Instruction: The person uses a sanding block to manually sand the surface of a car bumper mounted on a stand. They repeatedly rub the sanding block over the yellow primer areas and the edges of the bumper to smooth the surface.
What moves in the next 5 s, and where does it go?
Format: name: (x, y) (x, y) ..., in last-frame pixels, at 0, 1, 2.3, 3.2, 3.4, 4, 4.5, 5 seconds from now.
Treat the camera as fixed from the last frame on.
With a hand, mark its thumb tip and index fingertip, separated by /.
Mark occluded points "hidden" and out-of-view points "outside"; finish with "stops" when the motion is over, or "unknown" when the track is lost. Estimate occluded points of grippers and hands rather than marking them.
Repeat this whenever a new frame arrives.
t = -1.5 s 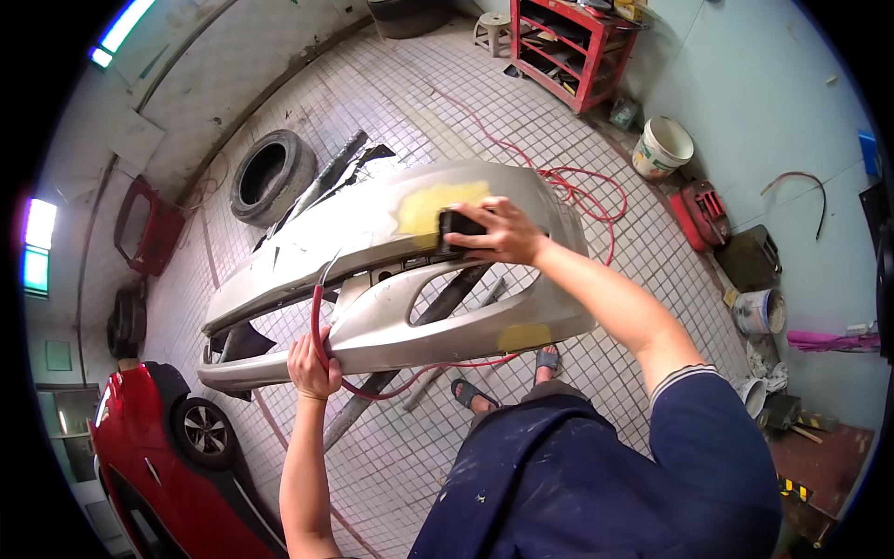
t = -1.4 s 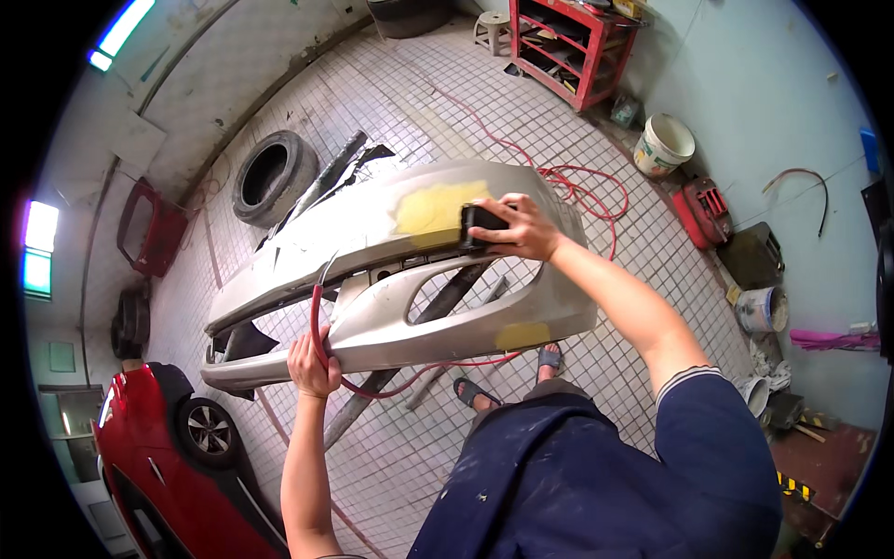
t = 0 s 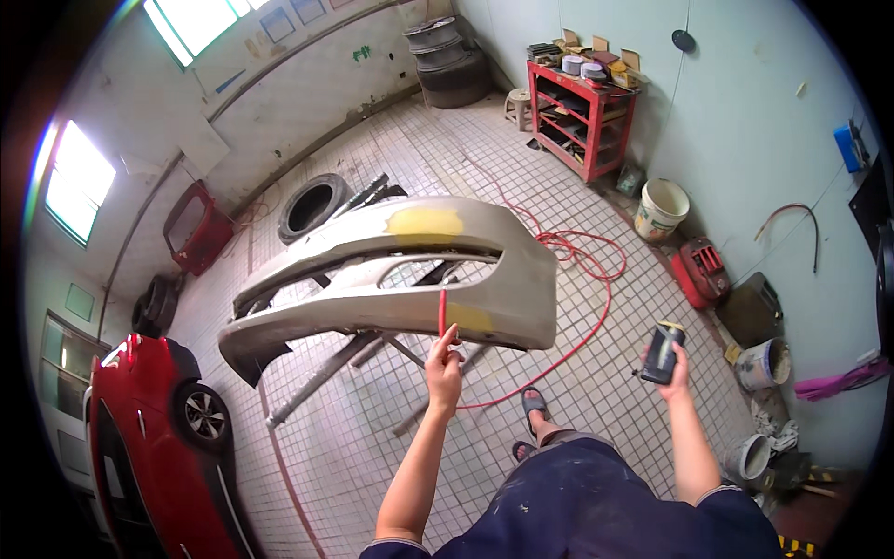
black sanding block wrapped in sandpaper: (662, 354) (684, 318) (664, 192) (630, 186) (635, 222) (607, 269) (552, 268) (505, 240)
long red water hose: (443, 324) (664, 306) (639, 219) (648, 232) (649, 263) (563, 281) (508, 294) (466, 240)
left hand: (455, 354)/(456, 327) (689, 327)/(670, 301) (655, 203)/(649, 202) (630, 197)/(621, 205) (636, 231)/(619, 235) (605, 281)/(569, 272) (550, 265)/(501, 293) (519, 217)/(462, 251)
right hand: (678, 339)/(656, 337) (701, 311)/(668, 318) (684, 174)/(661, 164) (647, 161)/(630, 167) (653, 196)/(638, 226) (612, 241)/(591, 274) (583, 258)/(532, 260) (535, 249)/(493, 241)

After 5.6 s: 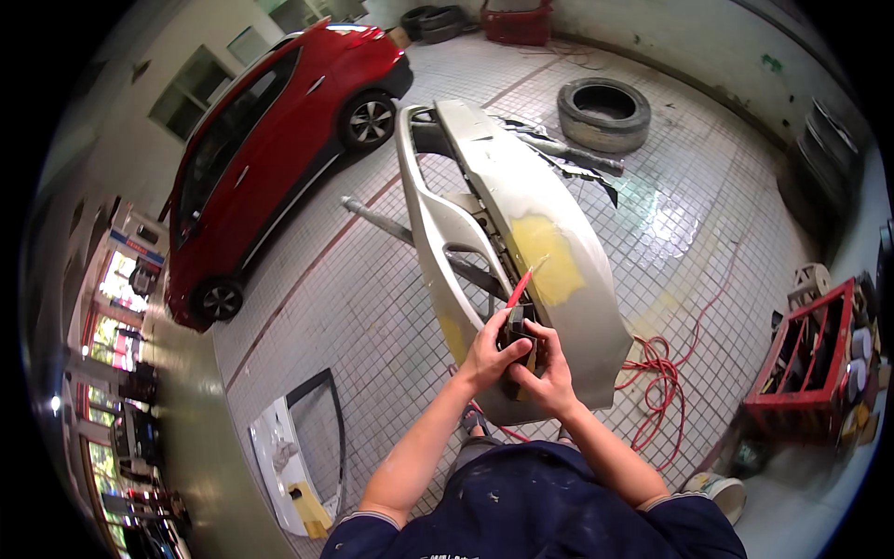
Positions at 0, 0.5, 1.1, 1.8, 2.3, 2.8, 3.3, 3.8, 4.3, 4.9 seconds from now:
black sanding block wrapped in sandpaper: (518, 340) (543, 277) (540, 257) (529, 242) (546, 263) (535, 252) (529, 230) (519, 230) (531, 232) (542, 263)
long red water hose: (514, 298) (478, 215) (488, 211) (476, 206) (484, 209) (479, 207) (486, 206) (477, 211) stops
left hand: (529, 343)/(522, 312) (458, 225)/(483, 201) (475, 225)/(481, 220) (463, 220)/(472, 217) (470, 224)/(479, 221) (467, 221)/(478, 218) (472, 222)/(483, 218) (466, 224)/(477, 222) stops
right hand: (511, 372)/(523, 327) (532, 300)/(529, 263) (535, 276)/(520, 252) (529, 267)/(510, 245) (539, 280)/(534, 251) (530, 275)/(522, 245) (524, 249)/(514, 218) (525, 249)/(508, 223) (536, 261)/(515, 250) (545, 286)/(523, 270)

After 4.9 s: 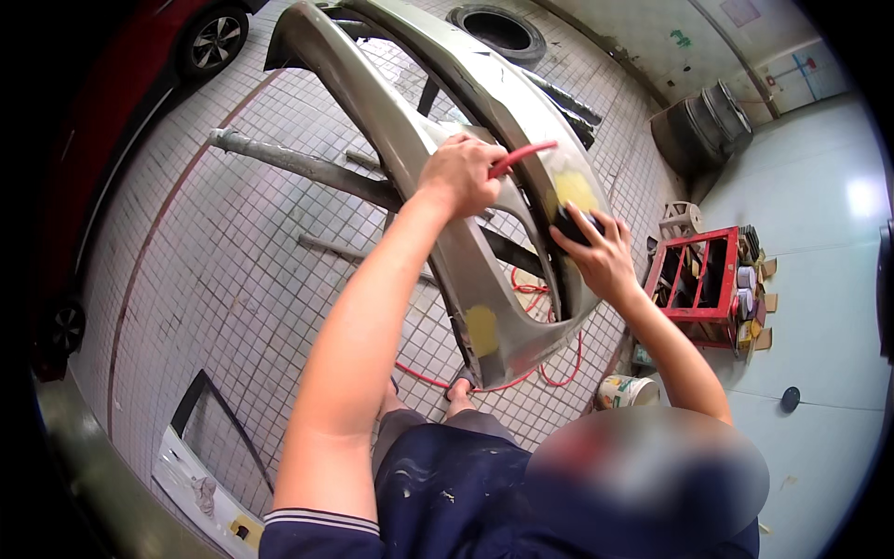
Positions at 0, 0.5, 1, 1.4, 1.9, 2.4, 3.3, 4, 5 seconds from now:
black sanding block wrapped in sandpaper: (577, 226) (588, 242) (589, 246) (600, 251) (592, 244) (586, 268) (595, 268) (606, 273) (605, 244)
long red water hose: (510, 159) (523, 186) (511, 189) (501, 172) (471, 123) (480, 117) (476, 116) (480, 115) (483, 114)
left hand: (491, 175)/(502, 172) (495, 197)/(507, 192) (477, 202)/(518, 179) (450, 184)/(488, 171) (424, 119)/(475, 128) (434, 125)/(466, 131) (431, 122)/(461, 126) (435, 123)/(463, 126) (442, 124)/(461, 122)
right hand: (577, 252)/(555, 233) (591, 265)/(584, 224) (556, 232)/(581, 232) (570, 243)/(610, 242) (565, 227)/(608, 246) (572, 250)/(609, 277) (591, 249)/(627, 276) (601, 250)/(624, 293) (601, 212)/(612, 258)

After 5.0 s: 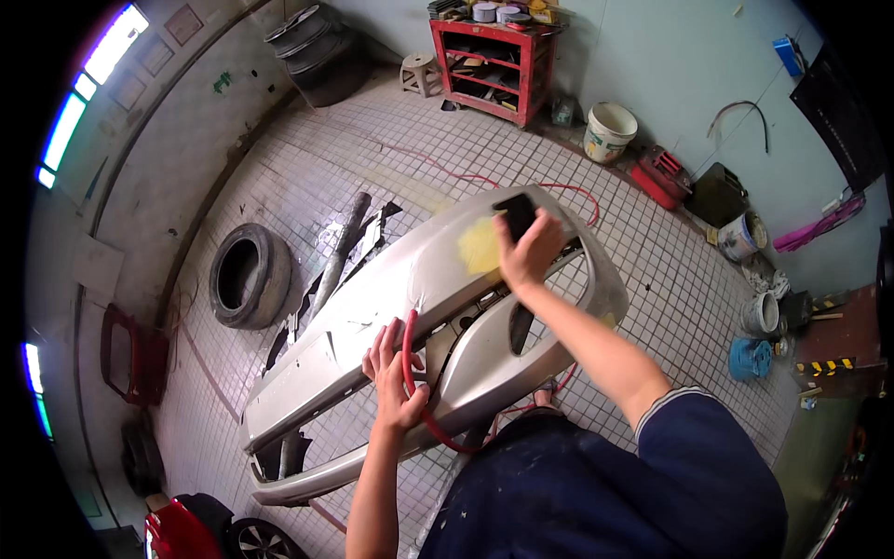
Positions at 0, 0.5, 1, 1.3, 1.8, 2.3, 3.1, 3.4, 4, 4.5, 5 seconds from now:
black sanding block wrapped in sandpaper: (517, 219) (493, 232) (475, 235) (532, 215) (472, 236) (449, 248) (437, 256) (521, 210) (469, 239) (460, 241) (527, 210)
right hand: (488, 225)/(527, 209) (471, 241)/(507, 219) (455, 246)/(494, 218) (512, 211)/(546, 210) (447, 244)/(490, 222) (426, 263)/(464, 227) (415, 270)/(453, 234) (495, 209)/(531, 202) (446, 248)/(486, 223) (441, 254)/(475, 223) (508, 207)/(540, 204)

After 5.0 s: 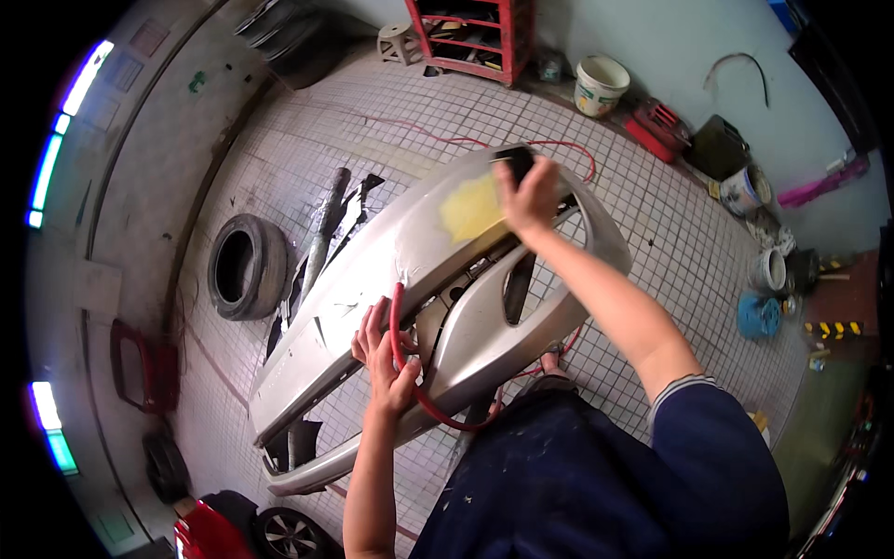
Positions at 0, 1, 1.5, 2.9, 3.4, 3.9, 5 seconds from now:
black sanding block wrapped in sandpaper: (515, 169) (511, 168) (413, 228) (682, 216) (696, 245) (716, 283) (515, 164)
long red water hose: (395, 327) (394, 323) (388, 328) (467, 298) (493, 268) (538, 290) (383, 340)
left hand: (423, 366)/(408, 347) (414, 364)/(399, 344) (418, 367)/(399, 343) (466, 340)/(455, 270) (490, 298)/(482, 236) (539, 248)/(525, 201) (407, 364)/(375, 300)
right hand: (493, 167)/(530, 162) (492, 169)/(524, 162) (407, 233)/(443, 196) (707, 205)/(681, 199) (720, 238)/(700, 229) (741, 278)/(719, 266) (497, 182)/(514, 140)

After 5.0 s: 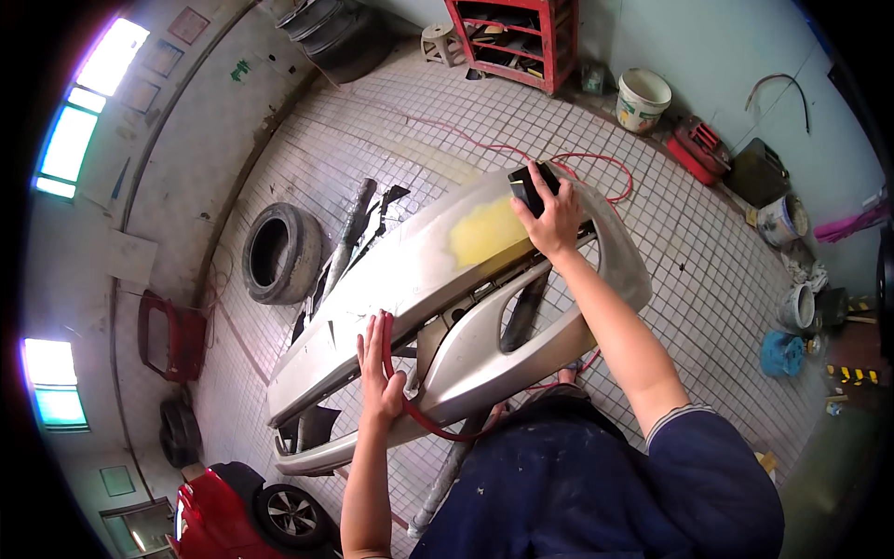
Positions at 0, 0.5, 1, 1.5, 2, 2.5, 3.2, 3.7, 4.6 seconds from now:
black sanding block wrapped in sandpaper: (534, 189) (461, 228) (505, 206) (499, 205) (471, 218) (444, 234) (558, 179) (690, 266) (748, 309)
long red water hose: (387, 352) (392, 346) (396, 345) (394, 346) (394, 346) (391, 349) (393, 355) (463, 363) hidden
left hand: (406, 376)/(384, 313) (413, 371)/(390, 311) (414, 373)/(392, 310) (415, 375)/(394, 311) (413, 378)/(391, 313) (411, 371)/(389, 316) (409, 376)/(404, 317) (467, 338)/(500, 279) unknown
right hand: (514, 206)/(534, 164) (455, 255)/(448, 212) (489, 228)/(497, 188) (496, 223)/(500, 186) (474, 237)/(463, 202) (448, 250)/(436, 212) (532, 193)/(545, 159) (681, 271)/(715, 248) (736, 314)/(762, 302)

